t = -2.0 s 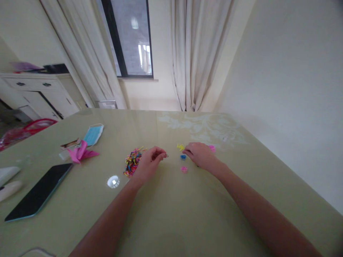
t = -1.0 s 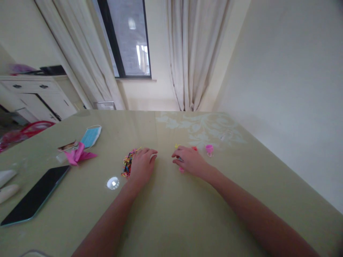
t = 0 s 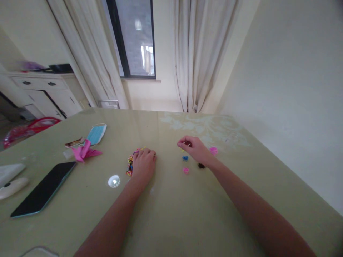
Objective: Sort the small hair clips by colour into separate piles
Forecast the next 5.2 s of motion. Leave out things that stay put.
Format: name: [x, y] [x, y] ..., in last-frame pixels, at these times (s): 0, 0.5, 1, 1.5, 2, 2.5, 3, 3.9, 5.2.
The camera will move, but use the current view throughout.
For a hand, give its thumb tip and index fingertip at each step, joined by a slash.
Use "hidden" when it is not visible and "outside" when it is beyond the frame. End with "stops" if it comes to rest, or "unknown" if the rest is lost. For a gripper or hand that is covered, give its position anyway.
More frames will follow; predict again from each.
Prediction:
small black hair clip: [186, 143] [190, 143] [198, 160] hidden hidden hidden hidden hidden hidden
small black hair clip: hidden hidden hidden [155, 153] [172, 155] [185, 151] [190, 150] [199, 159] hidden
left hand: [154, 156]/[155, 157] [152, 155]/[155, 155] [152, 153]/[155, 154] [153, 150]/[156, 151] [170, 154]/[169, 153] [158, 155]/[161, 153] [156, 157]/[159, 157] [157, 154]/[160, 154] [153, 150]/[157, 150]
right hand: [178, 145]/[178, 147] [193, 143]/[191, 144] [201, 158]/[202, 162] [201, 158]/[201, 161] [176, 159]/[177, 157] [189, 151]/[189, 154] [194, 151]/[194, 153] [205, 158]/[203, 160] [189, 161]/[191, 165]

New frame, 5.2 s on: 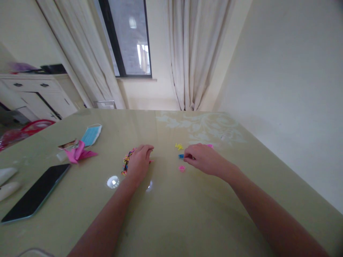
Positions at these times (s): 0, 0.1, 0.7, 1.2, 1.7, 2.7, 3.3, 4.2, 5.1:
small black hair clip: hidden hidden [172, 156] [183, 149] [185, 149] hidden hidden hidden hidden
small yellow hair clip: hidden hidden hidden hidden hidden [172, 155] [182, 145] [181, 145] hidden
left hand: [150, 149]/[154, 149] [149, 149]/[153, 150] [172, 159]/[172, 156] [155, 157]/[157, 156] [155, 156]/[156, 158] [172, 158]/[171, 156] [147, 154]/[147, 156] [151, 154]/[151, 157] [165, 152]/[163, 151]
right hand: [186, 159]/[187, 163] [186, 159]/[187, 163] [174, 158]/[174, 159] [188, 149]/[187, 151] [191, 149]/[190, 152] [175, 161]/[176, 161] [185, 144]/[184, 148] [183, 143]/[181, 146] [167, 155]/[168, 156]

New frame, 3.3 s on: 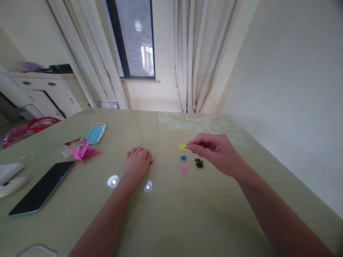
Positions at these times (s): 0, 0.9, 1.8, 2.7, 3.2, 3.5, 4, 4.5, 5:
small red hair clip: hidden hidden [168, 155] [189, 143] [197, 149] hidden hidden hidden hidden
small pink hair clip: hidden hidden hidden hidden hidden [167, 151] [173, 157] [183, 150] [186, 166]
left hand: [149, 154]/[149, 156] [153, 155]/[153, 157] [167, 153]/[166, 152] [155, 155]/[156, 156] [160, 152]/[163, 152] [167, 153]/[166, 152] [173, 158]/[172, 154] [149, 155]/[149, 156] [151, 152]/[152, 155]
right hand: [189, 146]/[187, 150] [185, 145]/[183, 148] [169, 156]/[170, 158] [194, 141]/[191, 143] [199, 146]/[199, 150] [197, 143]/[198, 148] [175, 158]/[173, 159] [187, 148]/[186, 150] [188, 164]/[188, 168]

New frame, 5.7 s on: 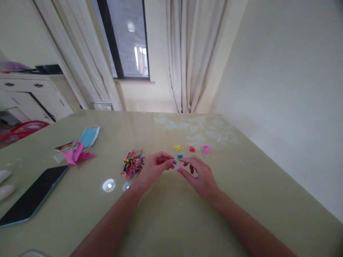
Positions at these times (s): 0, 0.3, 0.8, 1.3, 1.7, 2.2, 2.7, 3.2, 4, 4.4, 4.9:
small blue hair clip: [175, 163] [179, 165] [189, 157] [181, 155] [181, 156] hidden hidden hidden hidden hidden hidden
small pale pink hair clip: hidden hidden hidden hidden hidden [176, 161] [181, 161] [187, 165] [182, 170] hidden hidden
small blue hair clip: hidden hidden hidden hidden hidden hidden hidden hidden [167, 156] [179, 167] [189, 160]
left hand: [176, 160]/[173, 160] [178, 163]/[178, 163] [149, 159]/[149, 160] [149, 158]/[150, 159] [154, 155]/[156, 157] [174, 162]/[174, 162] [167, 159]/[167, 157] [147, 158]/[148, 159] [165, 156]/[165, 155] [179, 168]/[178, 167] [145, 160]/[145, 159]
right hand: [180, 168]/[179, 162] [183, 165]/[181, 166] [193, 156]/[191, 159] [183, 154]/[182, 156] [183, 154]/[180, 155] [178, 163]/[178, 163] [185, 161]/[185, 163] [192, 166]/[191, 165] [183, 168]/[183, 171] [182, 167]/[180, 167] [193, 160]/[192, 160]

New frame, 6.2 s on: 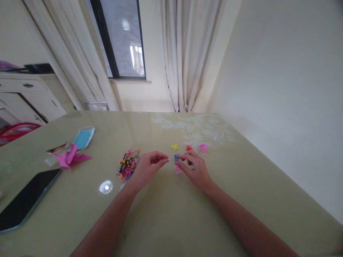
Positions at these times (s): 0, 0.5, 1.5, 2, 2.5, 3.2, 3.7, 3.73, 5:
small yellow hair clip: [169, 159] [173, 162] [176, 146] hidden hidden hidden hidden hidden hidden
small yellow hair clip: hidden hidden hidden [161, 152] [165, 154] [173, 146] [175, 139] [175, 138] hidden
left hand: [169, 160]/[168, 160] [169, 162]/[170, 163] [148, 154]/[150, 156] [160, 154]/[161, 152] [165, 157]/[163, 154] [144, 158]/[143, 156] [142, 157]/[145, 158] [142, 157]/[145, 158] [159, 150]/[158, 150]
right hand: [176, 161]/[176, 157] [177, 163]/[176, 164] [179, 145]/[179, 147] [177, 141]/[176, 143] [167, 155]/[167, 156] [176, 148]/[177, 149] [178, 142]/[179, 143] [178, 141]/[179, 143] [162, 152]/[163, 154]

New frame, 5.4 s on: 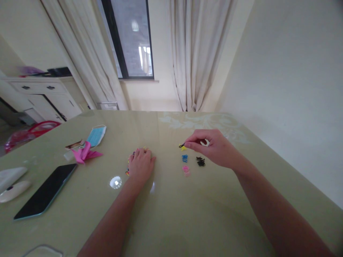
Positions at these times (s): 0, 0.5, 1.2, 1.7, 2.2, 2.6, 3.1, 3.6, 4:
small black hair clip: [182, 146] [191, 147] hidden hidden hidden hidden hidden hidden hidden
small black hair clip: hidden hidden [161, 151] [175, 153] [190, 146] [191, 148] [197, 156] hidden hidden
left hand: [152, 157]/[151, 154] [151, 156]/[153, 157] [160, 149]/[161, 148] [170, 154]/[171, 152] [150, 158]/[151, 159] [151, 156]/[152, 158] [151, 153]/[152, 154] [158, 151]/[159, 152] [172, 155]/[170, 154]
right hand: [185, 143]/[185, 147] [196, 147]/[198, 151] [197, 152]/[199, 155] [180, 155]/[178, 156] [194, 147]/[192, 149] [196, 148]/[195, 152] [203, 156]/[201, 158] [191, 153]/[191, 156] [172, 159]/[174, 158]

